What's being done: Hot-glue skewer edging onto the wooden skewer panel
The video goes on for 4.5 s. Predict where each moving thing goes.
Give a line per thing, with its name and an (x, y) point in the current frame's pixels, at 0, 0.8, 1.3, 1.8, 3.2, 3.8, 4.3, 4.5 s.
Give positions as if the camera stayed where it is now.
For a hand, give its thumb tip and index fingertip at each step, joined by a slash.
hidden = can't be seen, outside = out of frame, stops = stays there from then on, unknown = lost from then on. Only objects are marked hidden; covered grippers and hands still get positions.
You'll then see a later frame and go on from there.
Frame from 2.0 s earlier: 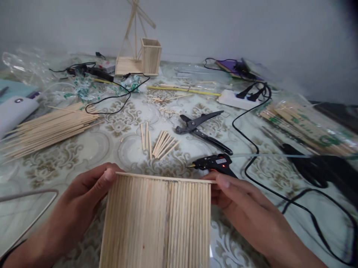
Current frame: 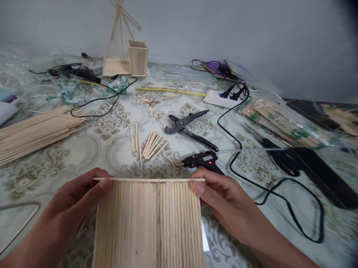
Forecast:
wooden skewer panel with edging: (148, 232) (152, 235) (147, 241) (148, 243) (150, 238) (151, 236) (154, 237) (155, 237)
left hand: (112, 178)/(109, 191) (111, 186)/(110, 196) (109, 187)/(108, 202) (115, 187)/(112, 204) (112, 182)/(112, 200) (115, 180)/(116, 193) (114, 185)/(116, 193) (112, 185)/(112, 185)
right hand: (191, 180)/(188, 197) (191, 180)/(198, 200) (183, 192)/(188, 205) (176, 201)/(195, 216) (178, 196)/(171, 188) (176, 204)/(177, 200) (174, 210)/(180, 209) (176, 207)/(179, 205)

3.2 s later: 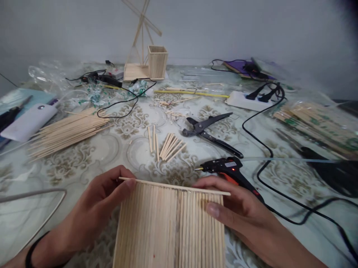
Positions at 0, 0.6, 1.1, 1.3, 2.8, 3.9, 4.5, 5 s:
wooden skewer panel with edging: (171, 235) (172, 234) (175, 236) (175, 236) (174, 236) (177, 230) (174, 237) (173, 240)
left hand: (135, 177)/(133, 194) (137, 175)/(137, 188) (136, 180)/(136, 189) (134, 180)/(133, 180) (128, 179)/(131, 177) (110, 165)/(114, 183) (138, 182)/(139, 196) (141, 187)/(131, 202)
right hand: (200, 198)/(191, 190) (197, 207)/(197, 203) (195, 212)/(201, 213) (197, 210)/(199, 209) unknown

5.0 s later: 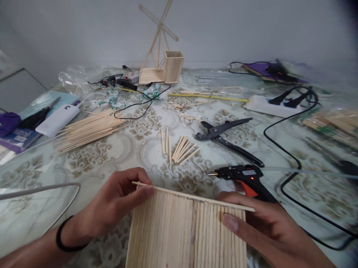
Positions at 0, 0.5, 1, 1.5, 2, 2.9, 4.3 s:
wooden skewer panel with edging: (187, 241) (186, 241) (188, 240) (189, 240) (189, 242) (188, 253) (178, 241)
left hand: (156, 185)/(145, 199) (156, 186)/(145, 200) (158, 182)/(149, 197) (157, 183)/(148, 199) (157, 182)/(147, 196) (156, 185)/(146, 202) (146, 184)/(135, 199)
right hand: (210, 220)/(208, 211) (213, 220)/(202, 211) (215, 217)/(210, 215) (218, 219)/(214, 215) (223, 219)/(216, 212) (219, 210)/(220, 223) (231, 199)/(241, 231)

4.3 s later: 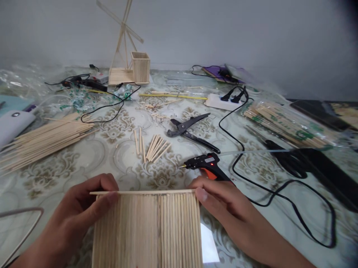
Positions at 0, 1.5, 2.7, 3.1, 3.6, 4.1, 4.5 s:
wooden skewer panel with edging: (148, 239) (159, 241) stops
left hand: (116, 190)/(107, 208) (124, 191)/(116, 209) (113, 196)/(115, 200) (107, 198)/(113, 205) (113, 192)/(113, 190) (120, 194)/(112, 201) (118, 196)/(112, 208)
right hand: (190, 187)/(201, 213) (197, 184)/(209, 210) (193, 196)/(201, 216) (193, 198)/(194, 214) (195, 196)/(196, 213) (195, 197)/(197, 214) (195, 199)/(195, 215)

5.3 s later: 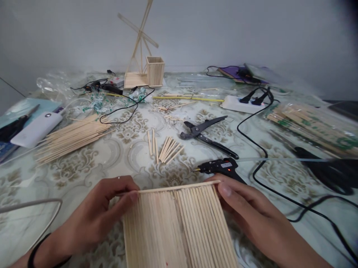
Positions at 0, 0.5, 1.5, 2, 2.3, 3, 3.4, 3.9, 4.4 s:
wooden skewer panel with edging: (177, 237) (172, 208) (167, 217) (137, 248) (135, 247) (153, 239) (158, 239) (157, 237) (160, 233)
left hand: (139, 191)/(131, 208) (125, 166)/(125, 179) (119, 164)/(123, 167) (124, 182)/(125, 189) (124, 185)/(123, 194) (135, 189)/(135, 190) (134, 189)/(131, 193) (133, 177)/(127, 197) (133, 185)/(142, 182)
right hand: (213, 182)/(206, 199) (202, 195)/(193, 206) (184, 242)/(156, 196) (174, 227)/(173, 231) (173, 218)/(171, 228) (182, 207)/(188, 220) (180, 211)/(186, 224) (181, 207)/(189, 221) (183, 204)/(189, 217)

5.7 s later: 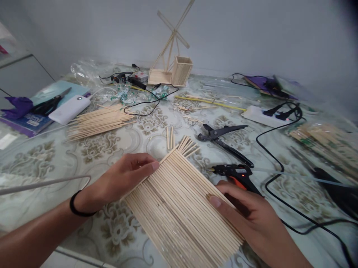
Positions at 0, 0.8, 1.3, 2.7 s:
wooden skewer panel with edging: (182, 210) (193, 202) (196, 198) (196, 199)
left hand: (161, 163)/(158, 176) (163, 173)/(162, 177) (160, 169)/(165, 169) (160, 171)/(163, 173)
right hand: (206, 193)/(208, 206) (219, 186)/(216, 194) (225, 185)/(222, 194) (223, 185)/(224, 198)

